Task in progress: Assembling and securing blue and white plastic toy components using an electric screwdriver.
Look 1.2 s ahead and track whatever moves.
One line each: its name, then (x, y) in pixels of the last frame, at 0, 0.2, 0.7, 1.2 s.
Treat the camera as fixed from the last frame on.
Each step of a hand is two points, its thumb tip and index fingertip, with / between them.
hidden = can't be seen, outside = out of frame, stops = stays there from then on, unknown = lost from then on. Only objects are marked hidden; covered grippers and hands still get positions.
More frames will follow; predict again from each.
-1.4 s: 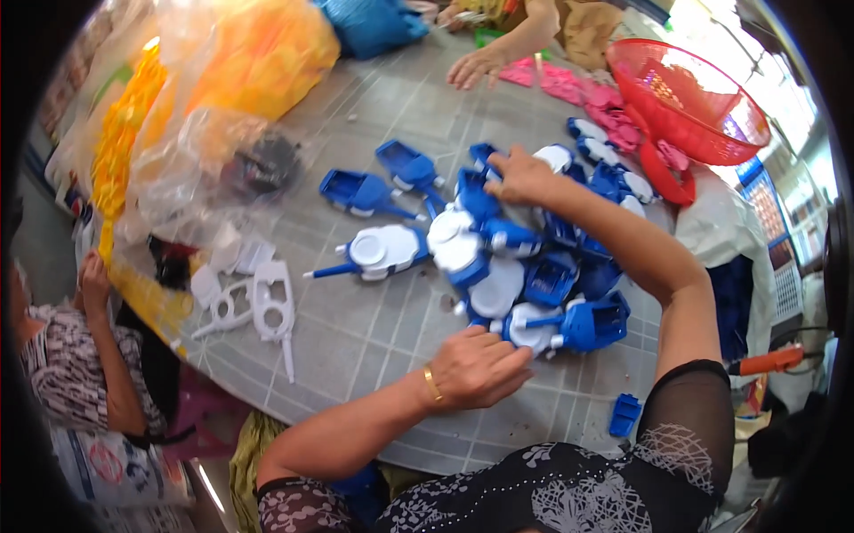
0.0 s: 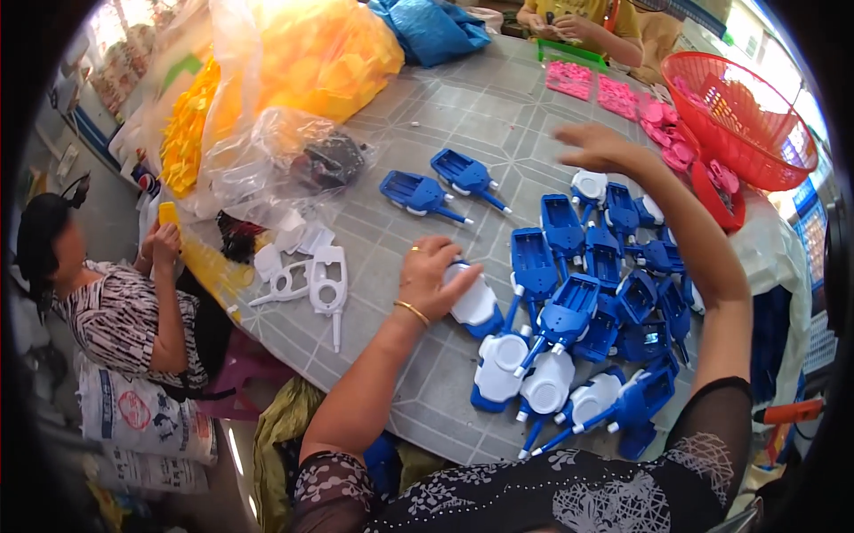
blue and white toy body: (414, 193) (414, 193) (501, 247) (530, 253)
blue and white toy body: (472, 300) (480, 297) (461, 313) (470, 325)
left hand: (479, 272)/(462, 251) (493, 295)/(483, 248) (486, 300)/(482, 243) (491, 330)/(505, 259)
right hand: (567, 168)/(561, 139) (418, 184)/(416, 137) (504, 232)/(513, 213) (663, 223)/(663, 205)

